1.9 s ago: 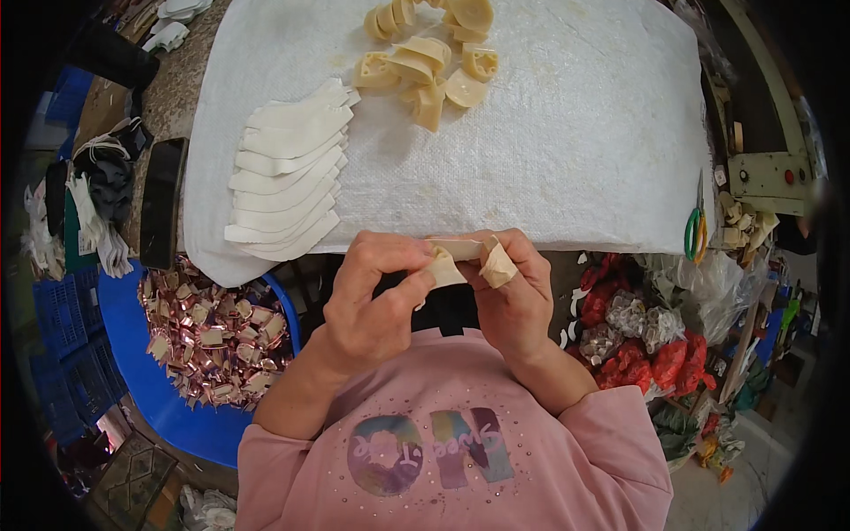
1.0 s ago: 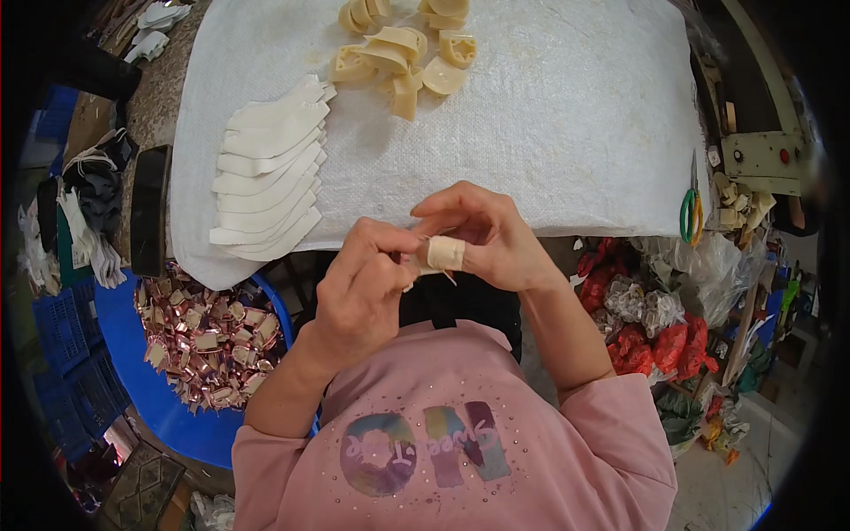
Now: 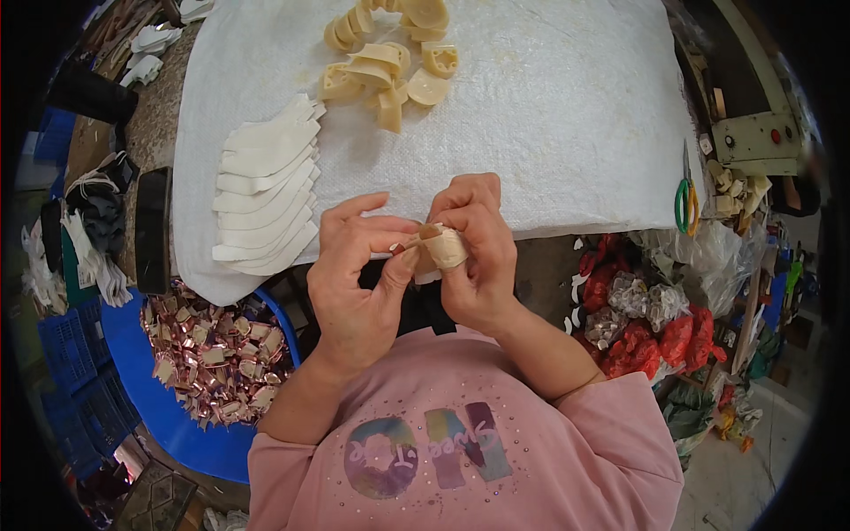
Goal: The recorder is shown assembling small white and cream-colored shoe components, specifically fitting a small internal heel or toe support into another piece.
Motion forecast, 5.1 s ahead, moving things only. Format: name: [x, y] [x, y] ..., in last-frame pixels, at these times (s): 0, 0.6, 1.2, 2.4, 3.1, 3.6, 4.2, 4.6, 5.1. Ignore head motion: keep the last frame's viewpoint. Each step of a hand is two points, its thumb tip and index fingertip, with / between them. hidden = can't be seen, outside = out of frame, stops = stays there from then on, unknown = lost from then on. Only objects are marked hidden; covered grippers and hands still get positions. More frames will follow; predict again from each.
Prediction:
cream heel with metallic pink cover: [426, 252] [431, 237] [415, 268] [388, 245] [417, 268] [417, 264] [385, 253] [275, 266] [152, 377]
left hand: [423, 253]/[405, 239] [401, 297]/[412, 248] [378, 267]/[395, 183] [334, 245]/[368, 173] [412, 272]/[408, 225] [439, 261]/[401, 244] [410, 246]/[373, 237] [309, 260]/[262, 247] [149, 354]/[125, 355]
right hand: [422, 234]/[434, 232] [435, 251]/[437, 184] [400, 229]/[388, 236] [418, 236]/[420, 199] [429, 235]/[425, 245] [431, 232]/[407, 236] [405, 230]/[390, 217] [384, 200]/[362, 180] [316, 170]/[288, 152]

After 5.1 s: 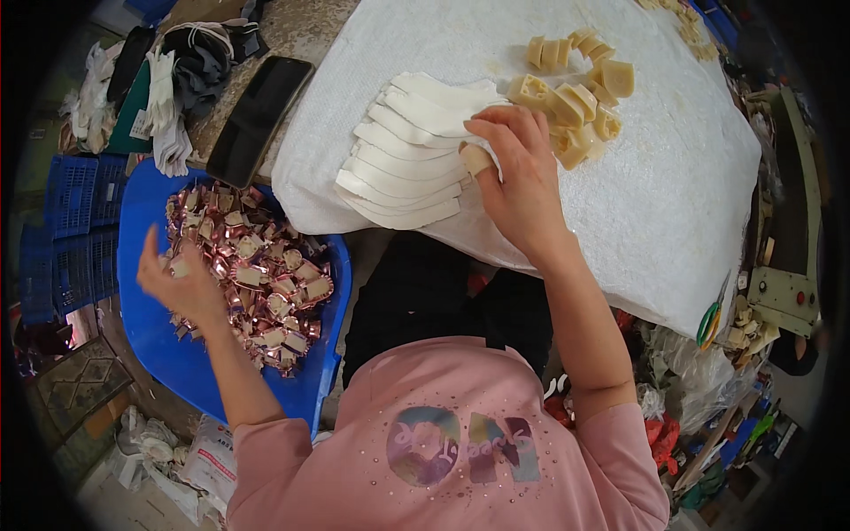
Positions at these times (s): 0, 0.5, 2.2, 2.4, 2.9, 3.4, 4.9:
cream plastic heel block: [571, 149] [571, 149] [574, 236] [578, 245] [583, 264] [555, 263] [539, 267]
white-backed metallic pink cover strip: [442, 101] [409, 92] [498, 195] [499, 201] [513, 221] [505, 225] [518, 259]
left hand: [182, 240]/[152, 228] [413, 172]/[418, 145] [477, 198]/[498, 174] [481, 204]/[504, 184] [498, 214]/[524, 205] [511, 237]/[538, 227] [523, 262]/[530, 252]
right hand: [484, 158]/[472, 127] [436, 107]/[423, 96] [579, 235]/[578, 203] [588, 255]/[586, 217] [567, 271]/[611, 247] [546, 262]/[582, 258] [534, 282]/[543, 272]

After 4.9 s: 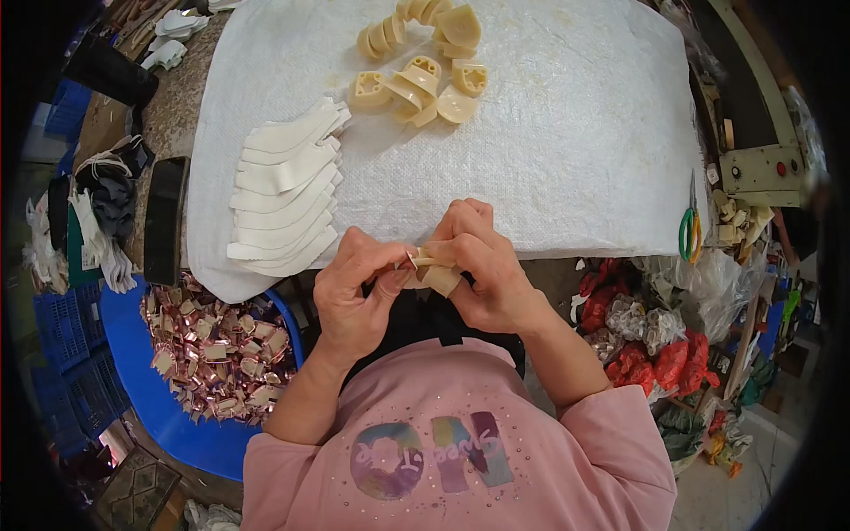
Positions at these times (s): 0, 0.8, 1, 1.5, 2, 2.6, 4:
cream plastic heel block: [425, 263] [380, 249] [423, 279] [428, 252] [432, 287] [429, 261] [420, 275]
white-backed metallic pink cover strip: [405, 262] [405, 218] [443, 249] [431, 241] [420, 246] [406, 253] [403, 259]
left hand: [409, 264]/[411, 251] [381, 264]/[376, 264] [419, 287]/[409, 287] [421, 271]/[428, 264] [429, 291]/[416, 299] [419, 258]/[414, 246] [409, 276]/[415, 226]
right hand: [438, 275]/[431, 266] [434, 283]/[442, 254] [476, 249]/[456, 235] [443, 255]/[430, 241] [437, 292]/[420, 244] [439, 252]/[439, 234] [423, 296]/[422, 247]

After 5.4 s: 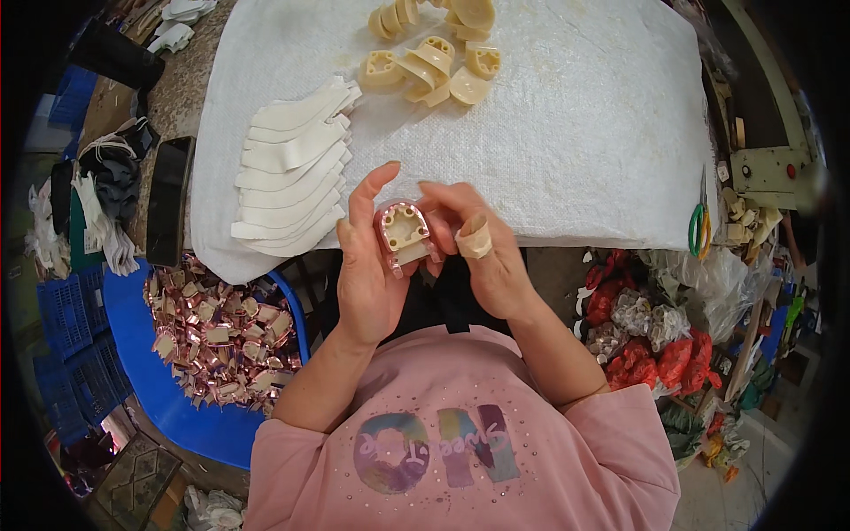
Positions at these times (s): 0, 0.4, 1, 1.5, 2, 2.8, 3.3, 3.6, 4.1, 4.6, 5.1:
cream plastic heel block: [405, 232] [424, 249] [415, 229] [439, 253] [443, 255] [422, 230] [422, 235] [393, 227] [154, 350] stops
white-backed metallic pink cover strip: [393, 210] [413, 247] [410, 224] [424, 272] [447, 277] [433, 203] [424, 231] [400, 220] hidden hidden hidden
left hand: [323, 222]/[398, 168] [435, 265]/[421, 193] [446, 305]/[391, 172] [428, 262]/[430, 211] [452, 265]/[427, 229] [448, 243]/[413, 216] [418, 254]/[413, 232] [383, 243]/[392, 220] [147, 347]/[130, 342] [285, 210]/[284, 184] [298, 196]/[303, 171]
right hand: [447, 225]/[423, 192] [435, 246]/[437, 244] [422, 252]/[423, 219] [460, 218]/[449, 230] [465, 222]/[444, 224] [451, 212]/[426, 202] [420, 256]/[433, 224] [403, 250]/[406, 217] [352, 170]/[340, 149] [315, 151]/[314, 146] [330, 148]/[310, 140]

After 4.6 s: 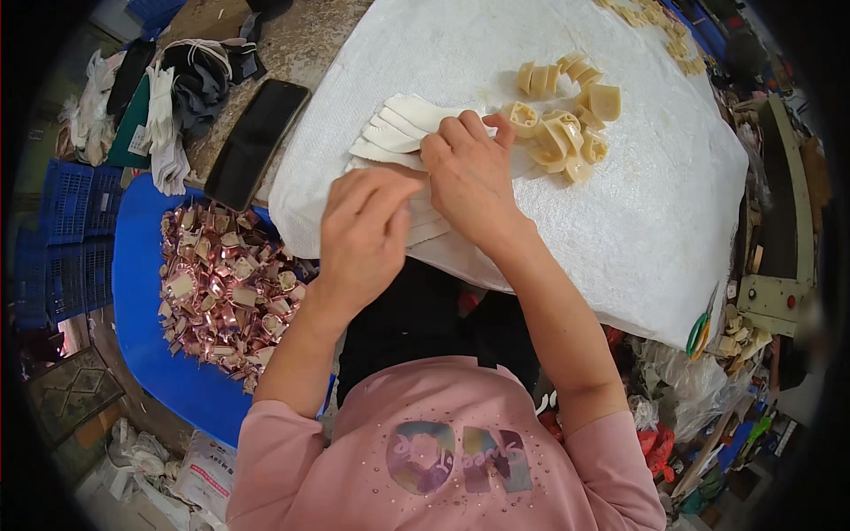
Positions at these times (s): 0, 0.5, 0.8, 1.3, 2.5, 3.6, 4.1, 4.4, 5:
cream plastic heel block: [579, 167] [579, 167] [579, 167] [579, 167] [554, 285] [524, 266] [532, 283] [527, 295] [532, 277]
white-backed metallic pink cover strip: [398, 155] [422, 162] [511, 86] [471, 221] [499, 247] [495, 267] [508, 275] [518, 268] [537, 254]
left hand: [397, 207]/[414, 184] [403, 197]/[423, 178] [399, 204]/[418, 180] [452, 213]/[479, 204] [490, 261]/[516, 242] [499, 270]/[498, 254] [510, 278]/[516, 262] [524, 285]/[507, 282] [504, 288]/[509, 283]
right hand: [436, 164]/[437, 159] [447, 167]/[433, 151] [531, 124]/[534, 118] [532, 238]/[544, 223] [533, 286]/[559, 277] [521, 293]/[520, 286] [524, 296]/[527, 283] [514, 310]/[513, 298] [546, 285]/[534, 268]

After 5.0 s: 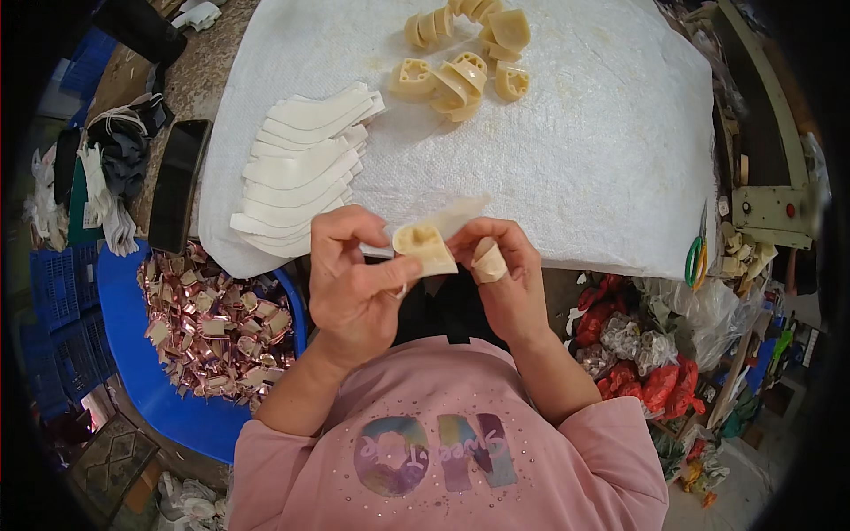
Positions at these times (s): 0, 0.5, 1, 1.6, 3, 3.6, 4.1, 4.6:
cream plastic heel block: [425, 248] [459, 255] [457, 287] [455, 259] [452, 267] [463, 286] [455, 268] [453, 273]
white-backed metallic pink cover strip: [452, 216] [464, 247] [446, 249] [424, 251] [429, 248] [436, 256] [428, 256] [433, 268]
left hand: [419, 264]/[414, 260] [433, 270]/[442, 264] [441, 286]/[428, 296] [442, 256]/[435, 243] [437, 256]/[449, 211] [444, 283]/[445, 217] [436, 257]/[443, 209] [471, 281]/[444, 196]
right hand: [476, 247]/[462, 231] [484, 261]/[465, 246] [463, 291]/[446, 236] [469, 253]/[454, 229] [443, 283]/[446, 236] [443, 263]/[427, 256] [451, 267]/[431, 233] [451, 237]/[429, 236]

